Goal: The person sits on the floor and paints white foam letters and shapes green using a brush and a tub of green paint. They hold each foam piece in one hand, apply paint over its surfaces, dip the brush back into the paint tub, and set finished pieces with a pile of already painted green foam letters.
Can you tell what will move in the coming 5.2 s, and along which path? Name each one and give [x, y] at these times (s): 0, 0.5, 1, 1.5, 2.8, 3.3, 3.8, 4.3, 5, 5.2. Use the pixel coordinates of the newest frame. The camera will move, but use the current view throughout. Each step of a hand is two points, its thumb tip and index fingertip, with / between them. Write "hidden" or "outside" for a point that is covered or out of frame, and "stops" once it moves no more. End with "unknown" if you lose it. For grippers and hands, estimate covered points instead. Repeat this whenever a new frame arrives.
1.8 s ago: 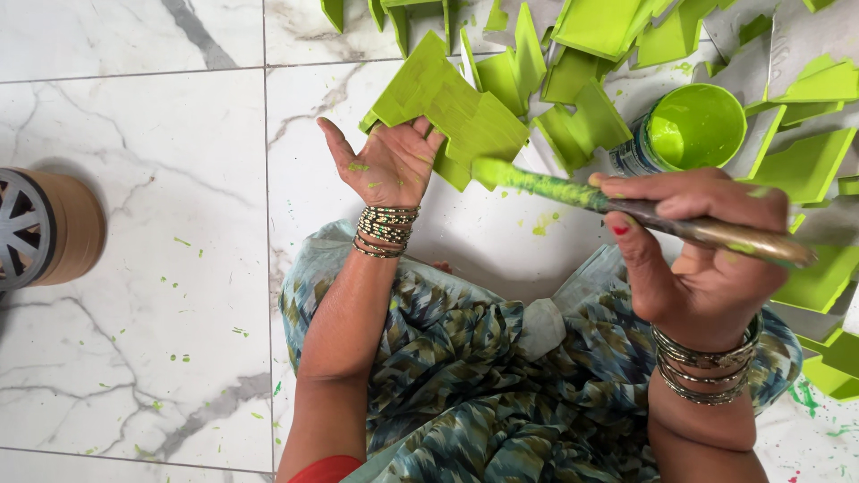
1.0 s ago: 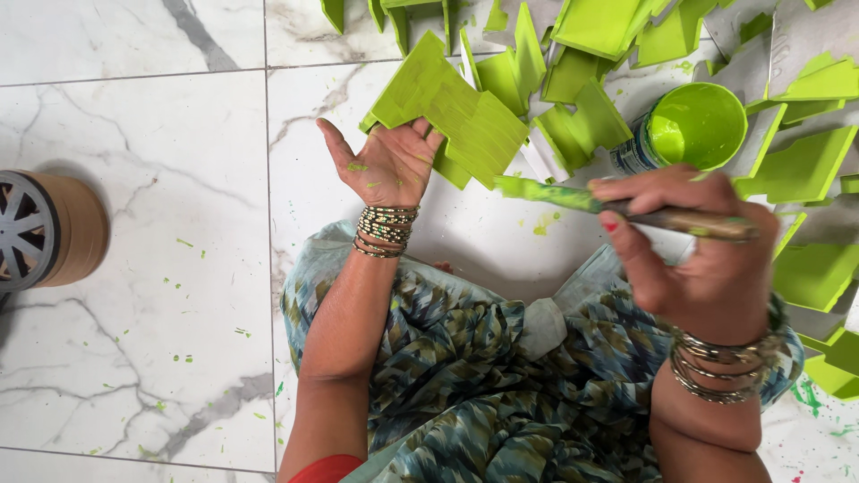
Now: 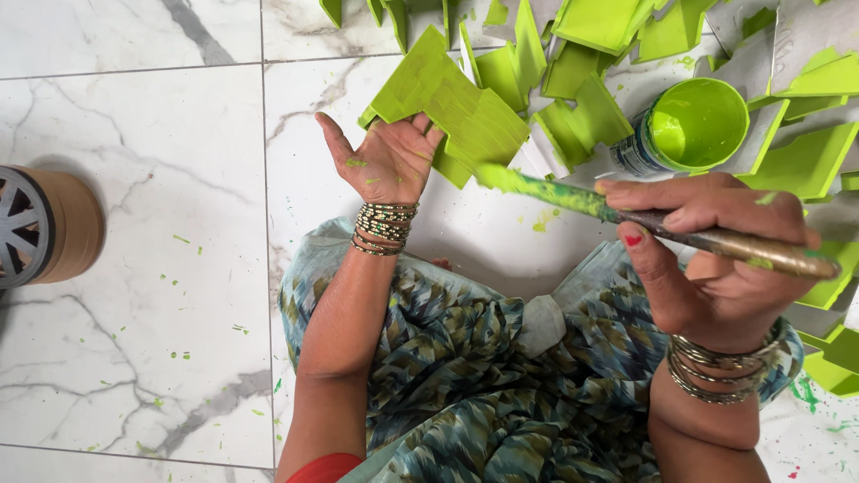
green and white foam piece: [447, 101] [448, 100] [447, 99] [457, 102] [459, 108] [460, 108] [466, 112] [470, 114] stops
long paintbrush: [651, 220] [608, 221] [683, 177] [692, 178] [690, 147] [669, 155] [673, 159] [675, 159] [699, 127] [703, 132]
left hand: [313, 116]/[408, 75] [317, 117]/[411, 74] [308, 118]/[403, 74] [310, 114]/[413, 74] [314, 118]/[413, 81] [319, 117]/[421, 83] [328, 118]/[429, 81] [333, 120]/[433, 88] [339, 120]/[442, 85] [343, 121]/[442, 88]
right hand: [618, 225]/[670, 207] [593, 224]/[630, 214] [707, 179]/[751, 171] [729, 180]/[756, 171] [726, 149]/[759, 140] [692, 156]/[726, 140] [709, 157]/[749, 148] [709, 158]/[751, 153] [734, 137]/[778, 128] [755, 153]/[797, 142]

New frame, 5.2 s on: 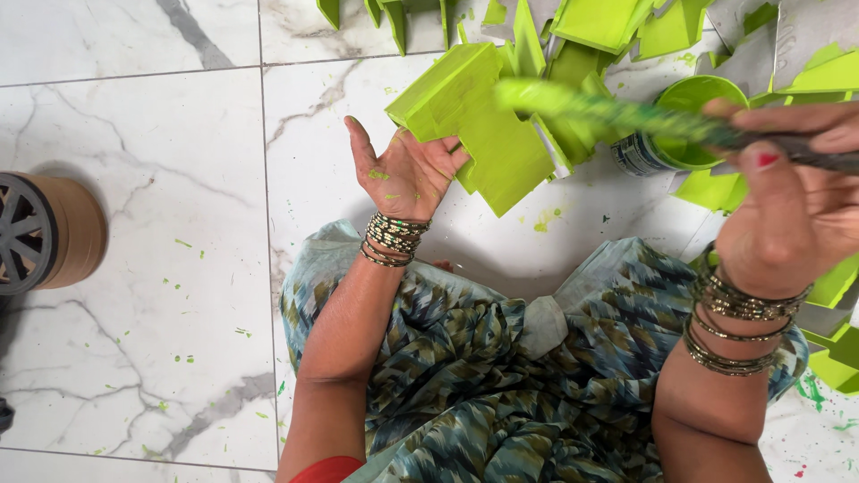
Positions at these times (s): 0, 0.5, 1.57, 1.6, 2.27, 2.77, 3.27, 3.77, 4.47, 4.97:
green and white foam piece: [474, 118] [477, 118] [478, 120] [478, 120] [469, 93] [478, 108] [483, 103] [460, 99] [474, 112] [454, 103]
long paintbrush: [705, 130] [705, 127] [736, 94] [737, 92] [749, 76] [788, 105] [759, 85] [770, 113] [760, 120] [786, 136]
left hand: [342, 124]/[441, 89] [353, 124]/[448, 93] [336, 121]/[448, 92] [336, 119]/[450, 93] [337, 121]/[446, 89] [339, 126]/[452, 91] [346, 119]/[459, 89] [321, 129]/[433, 91] [350, 130]/[448, 95] [346, 133]/[445, 115]
right hand: [758, 151]/[801, 139] [759, 144]/[805, 123] outside outside outside/[856, 124] [817, 123]/[819, 118] [749, 93]/[769, 82] [769, 119]/[807, 110] [755, 129]/[781, 122] [774, 137]/[830, 125]

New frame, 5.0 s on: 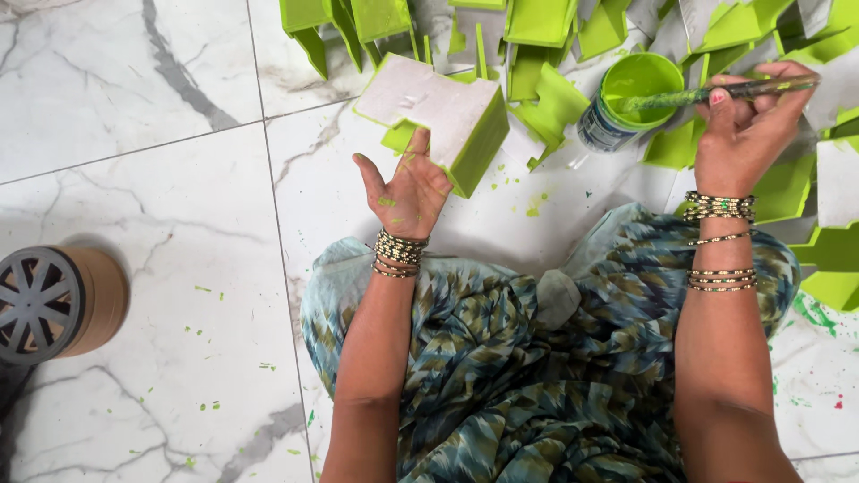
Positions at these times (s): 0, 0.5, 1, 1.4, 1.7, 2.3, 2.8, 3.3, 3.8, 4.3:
green and white foam piece: [436, 118] [439, 119] [429, 118] [432, 108] [431, 106] [448, 130] [464, 134] stops
long paintbrush: [718, 93] [694, 77] [762, 88] [711, 46] [672, 14] [629, 102] [627, 109] [647, 126] [631, 117] [634, 116]
left hand: [346, 159]/[430, 129] [361, 165]/[428, 138] [360, 160]/[423, 134] [375, 155]/[432, 124] [403, 173]/[428, 135] [426, 211]/[449, 161] [446, 216]/[463, 169] stops
right hand: [709, 96]/[749, 75] [693, 82]/[706, 63] [756, 91]/[778, 81] unknown

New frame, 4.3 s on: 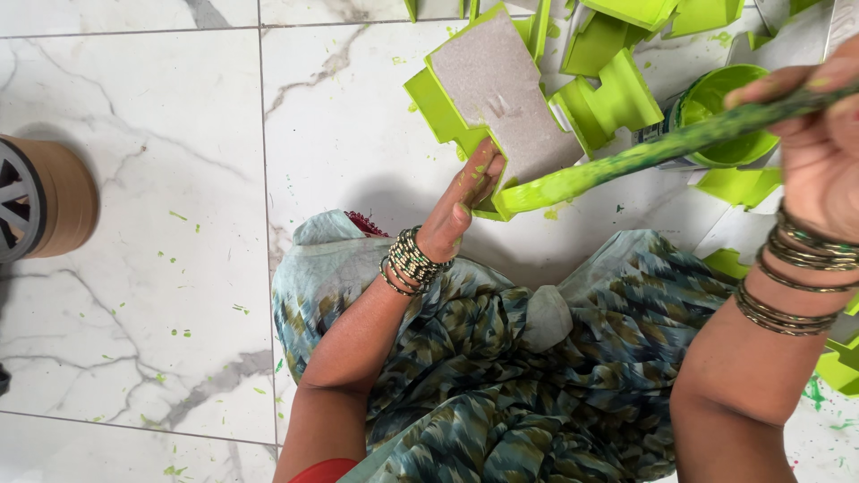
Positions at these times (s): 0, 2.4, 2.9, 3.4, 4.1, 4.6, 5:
long paintbrush: [705, 134] [721, 117] [722, 107] [743, 93] [742, 96] [732, 87] [727, 104]
left hand: [454, 211]/[490, 144] [422, 190]/[479, 129] [424, 192]/[480, 134] [428, 193]/[479, 142] [426, 191]/[478, 136] stops
right hand: [843, 99]/[818, 107] outside/[834, 120] outside/[839, 96] outside/[856, 92] outside/[853, 97] [826, 116]/[807, 96] [826, 140]/[826, 104]

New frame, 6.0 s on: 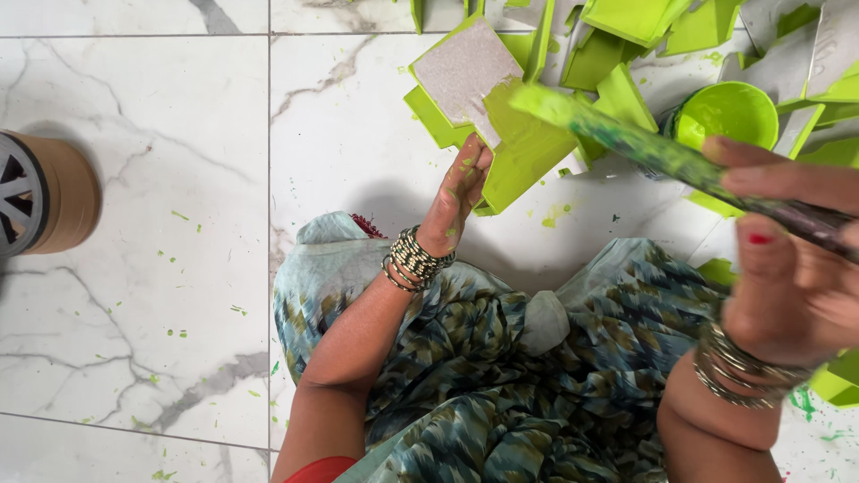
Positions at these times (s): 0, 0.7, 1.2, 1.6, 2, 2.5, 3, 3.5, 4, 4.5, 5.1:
green and white foam piece: [491, 111] [489, 112] [485, 107] [482, 107] [477, 104] [475, 102] [473, 98] [471, 99] [462, 93] [470, 83] [485, 84]
long paintbrush: [705, 176] [673, 207] [689, 209] [687, 225] [710, 209] [714, 166] [727, 121] [724, 127] [794, 108] [801, 115] [853, 121]
left hand: [443, 193]/[475, 138] [439, 196]/[477, 139] [429, 188]/[471, 134] [430, 188]/[471, 135] [428, 183]/[469, 131] [416, 179]/[470, 126] [380, 150]/[477, 110] [378, 147]/[475, 110] [367, 140]/[465, 101] [376, 135]/[470, 98] [395, 122]/[491, 91]
right hand: [726, 206]/[793, 197] [666, 218]/[727, 203] [701, 229]/[737, 211] [697, 240]/[737, 227] [741, 234]/[745, 215] [762, 206]/[774, 190] [840, 162]/[824, 143] [774, 166]/[810, 147] [817, 122]/[822, 109] [803, 125]/[820, 113] outside

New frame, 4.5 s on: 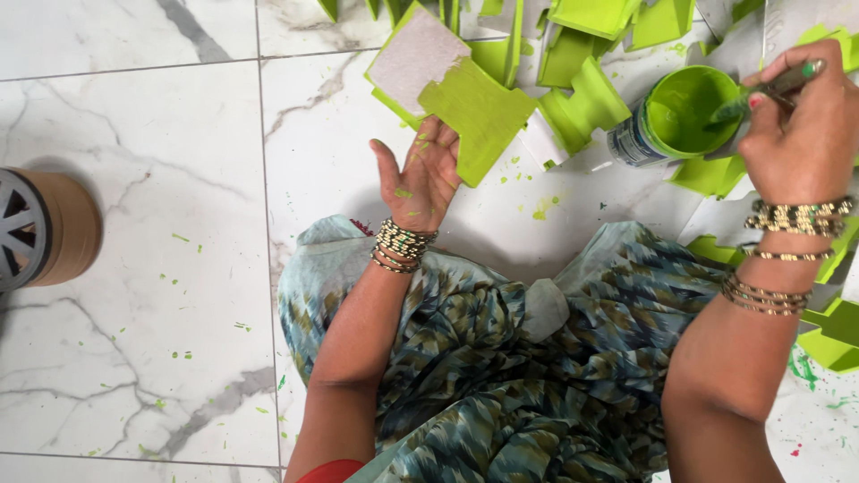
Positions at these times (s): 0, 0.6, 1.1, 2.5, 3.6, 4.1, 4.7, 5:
green and white foam piece: [452, 89] [467, 88] [493, 107] [484, 106] [484, 106] [486, 105] [488, 105] [480, 104]
long paintbrush: [765, 94] [815, 97] [665, 153] [618, 132] [627, 157] [633, 164] [622, 155] [596, 194]
left hand: [367, 143]/[454, 104] [384, 130]/[474, 95] [417, 136]/[500, 112] [427, 145]/[488, 122] [421, 148]/[487, 125] [428, 146]/[486, 127] [436, 149]/[481, 125] [429, 150]/[474, 118]
right hand: [768, 103]/[781, 90] [849, 184]/[846, 166] [705, 179]/[760, 185] [644, 156]/[692, 167] [648, 186]/[698, 195] [655, 193]/[709, 201] [640, 188]/[697, 194] [602, 223]/[654, 223]

